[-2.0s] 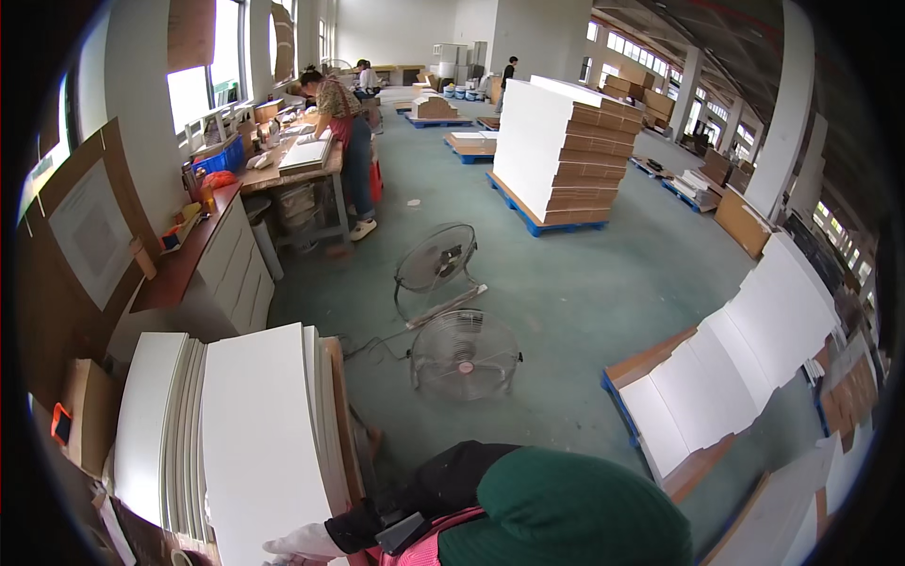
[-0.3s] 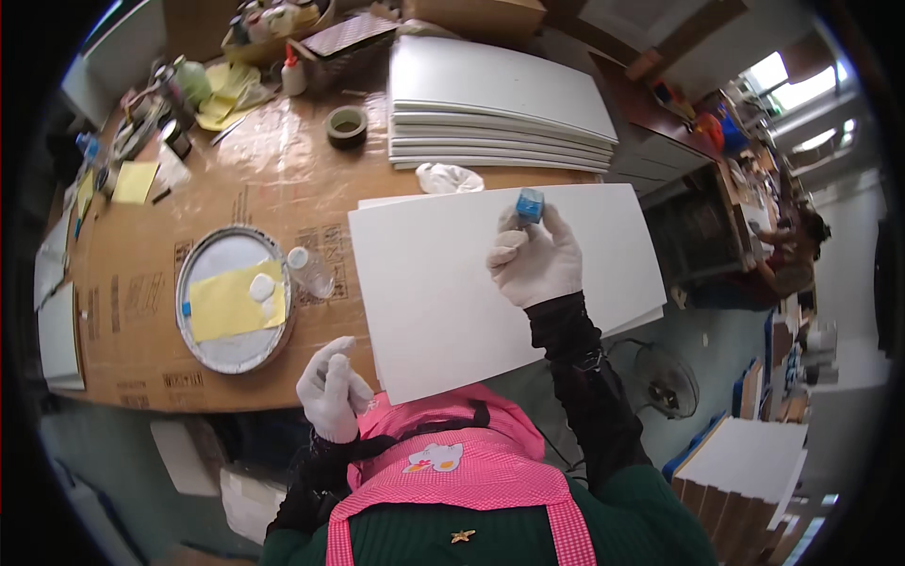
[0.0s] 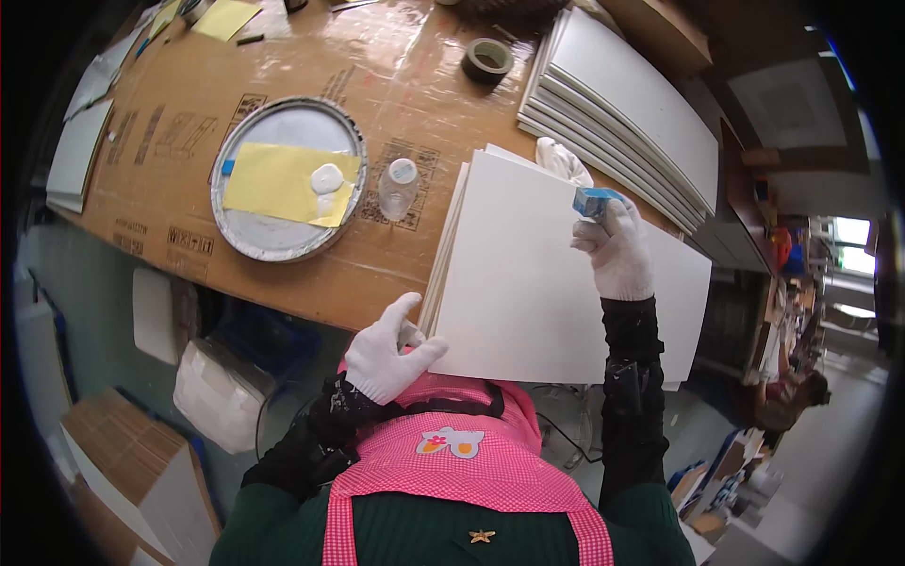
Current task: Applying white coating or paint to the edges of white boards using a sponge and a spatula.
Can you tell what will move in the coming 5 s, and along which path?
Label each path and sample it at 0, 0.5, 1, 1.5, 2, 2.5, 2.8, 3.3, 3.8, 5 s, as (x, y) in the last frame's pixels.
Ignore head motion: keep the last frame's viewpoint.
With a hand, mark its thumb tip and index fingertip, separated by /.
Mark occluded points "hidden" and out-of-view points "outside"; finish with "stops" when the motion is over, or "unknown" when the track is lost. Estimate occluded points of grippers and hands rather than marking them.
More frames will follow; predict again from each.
small blue sponge: (597, 204) (488, 143) (481, 148) (471, 161) (472, 149) (463, 199) (427, 380) (444, 297) (475, 326) (442, 393)
black-handled spatula: hidden (418, 356) (424, 359) (425, 357) (426, 356) hidden hidden hidden (363, 277) (366, 270)
left hand: (436, 345)/(411, 299) (449, 370)/(418, 322) (454, 369)/(423, 322) (457, 368)/(424, 320) (456, 367)/(424, 318) (429, 375)/(402, 323) (348, 331)/(352, 323) (370, 321)/(371, 308) (339, 258)/(337, 248) (335, 288)/(333, 281)
right hand: (615, 203)/(597, 191) (487, 160)/(491, 129) (483, 163)/(482, 135) (476, 175)/(471, 151) (472, 166)/(472, 138) (463, 216)/(465, 184) (436, 387)/(427, 372) (448, 315)/(444, 288) (476, 342)/(480, 309) (450, 405)/(448, 389)

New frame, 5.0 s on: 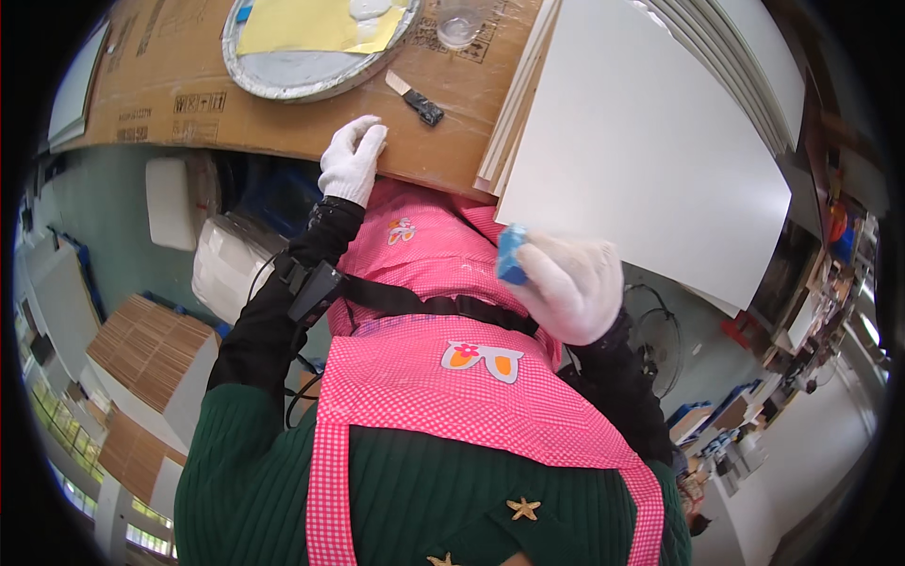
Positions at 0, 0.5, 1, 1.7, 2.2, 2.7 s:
small blue sponge: (512, 255) (521, 254) (600, 267) (713, 305) (746, 322) (751, 296)
left hand: (377, 126)/(375, 120) (369, 112)/(369, 112) (352, 111)/(342, 99) (342, 104)/(330, 91) (320, 94)/(316, 97) (407, 93)/(392, 76)
right hand: (517, 273)/(524, 249) (516, 262)/(539, 262) (592, 264)/(597, 273) (712, 297)/(716, 305) (752, 326)/(745, 322) (762, 298)/(752, 281)

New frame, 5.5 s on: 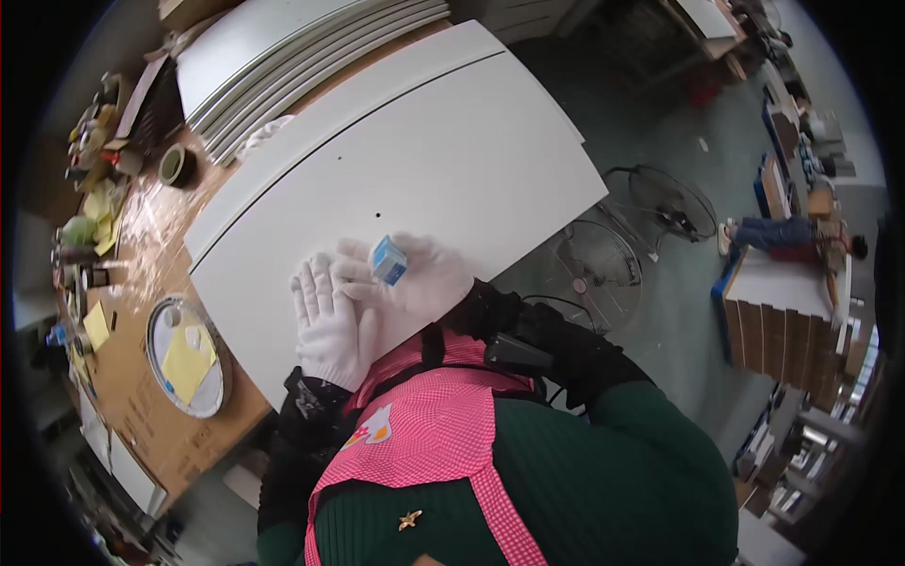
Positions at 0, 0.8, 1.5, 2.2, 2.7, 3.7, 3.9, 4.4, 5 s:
small blue sponge: (389, 260) (534, 169) (504, 137) (517, 144) (523, 145) (525, 157) (557, 205) (612, 302) (559, 326)
white board with groove and holes: (396, 212) (605, 233) stops
left hand: (362, 315)/(333, 266) (456, 201)/(445, 145) (426, 188)/(390, 134) (486, 203)/(461, 144) (500, 208)/(479, 150) unknown
right hand: (415, 221)/(363, 232) (555, 165)/(549, 155) (532, 137)/(520, 125) (542, 139)/(530, 131) (544, 139)/(531, 131) (546, 150)/(522, 145) (616, 211)/(594, 203) (627, 304)/(611, 296) (577, 332)/(562, 321)

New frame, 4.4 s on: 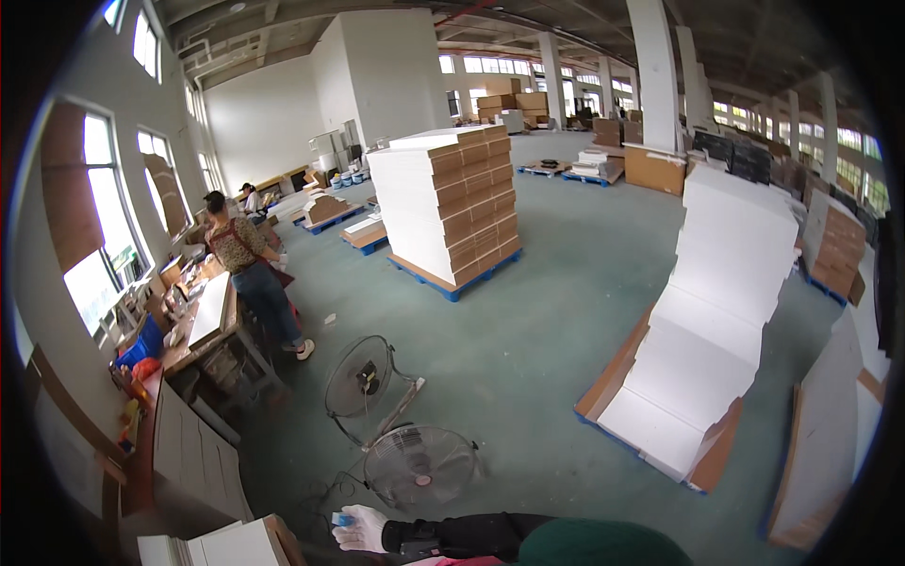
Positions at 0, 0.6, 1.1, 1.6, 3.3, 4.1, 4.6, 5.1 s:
small blue sponge: (341, 521) (359, 561) (385, 563) outside (201, 517) (205, 533) stops
right hand: (343, 507)/(336, 522) (360, 550)/(359, 557) (381, 547)/(385, 560) outside (198, 515)/(197, 515) (208, 535)/(199, 533) stops

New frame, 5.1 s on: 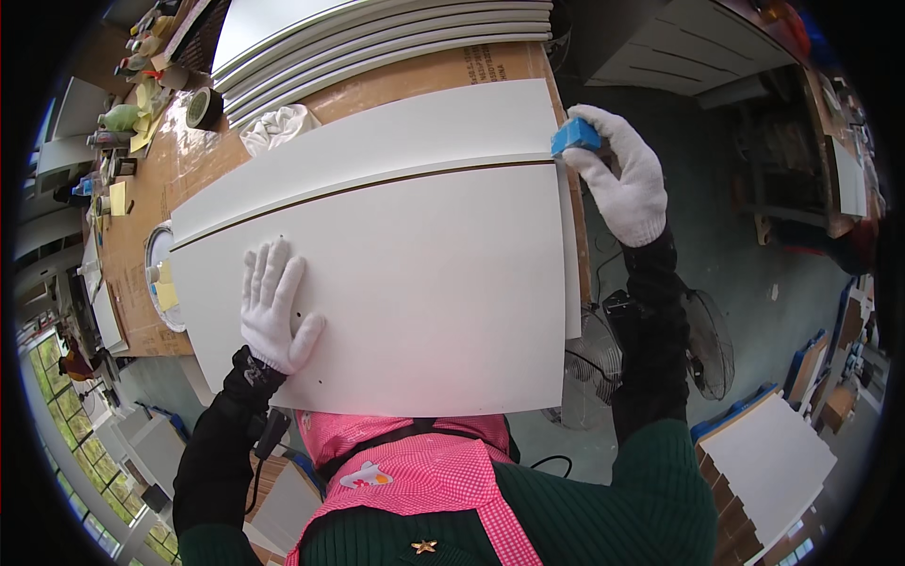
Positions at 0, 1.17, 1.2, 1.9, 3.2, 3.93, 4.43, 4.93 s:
small blue sponge: (575, 137) (582, 147) (576, 150) (582, 140) (609, 151) (477, 324) (321, 338) (196, 394)
left hand: (312, 315)/(297, 258) (308, 316)/(297, 258) (308, 315)/(296, 258) (307, 315)/(296, 259) (320, 313)/(302, 257) (309, 235)/(283, 181) (224, 380)/(235, 384) (192, 335)/(229, 353)
right hand: (568, 154)/(576, 113) (573, 164)/(577, 119) (570, 166)/(573, 121) (573, 156)/(577, 111) (606, 161)/(618, 124) (456, 367)/(505, 260) (315, 357)/(319, 306) (203, 398)/(191, 389)

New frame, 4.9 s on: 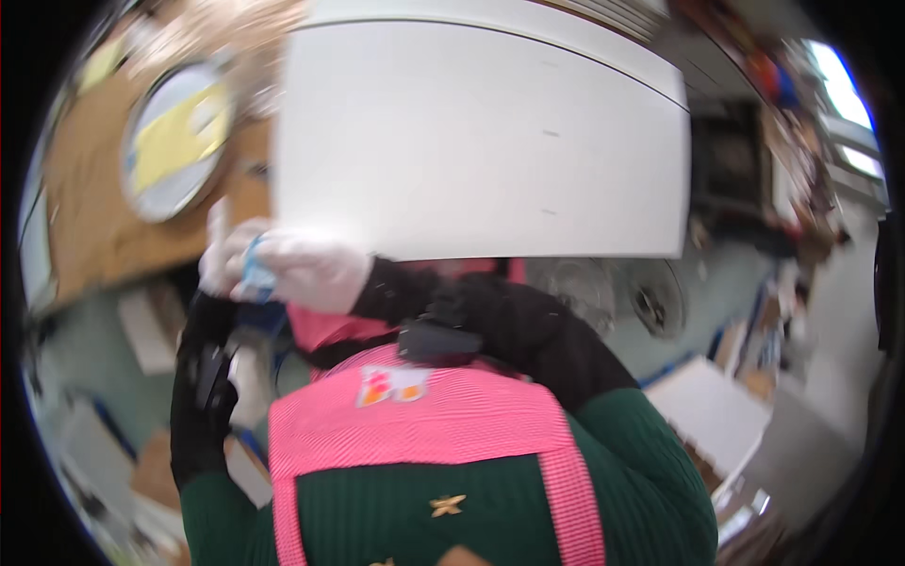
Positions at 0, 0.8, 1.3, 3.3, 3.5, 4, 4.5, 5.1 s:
small blue sponge: (257, 269) (651, 270) (642, 261) (687, 154) (684, 155) (681, 152) stops
white board with groove and holes: (488, 141) (524, 143) (534, 134) (549, 117) stops
left hand: (213, 199)/(275, 230) (283, 202)/(316, 224) (383, 236)/(410, 248) (583, 146)/(551, 150) stops
right hand: (274, 276)/(246, 260) (674, 275)/(663, 258) (660, 250)/(632, 241) (699, 153)/(680, 137) (696, 155)/(677, 138) (695, 153)/(677, 134) stops

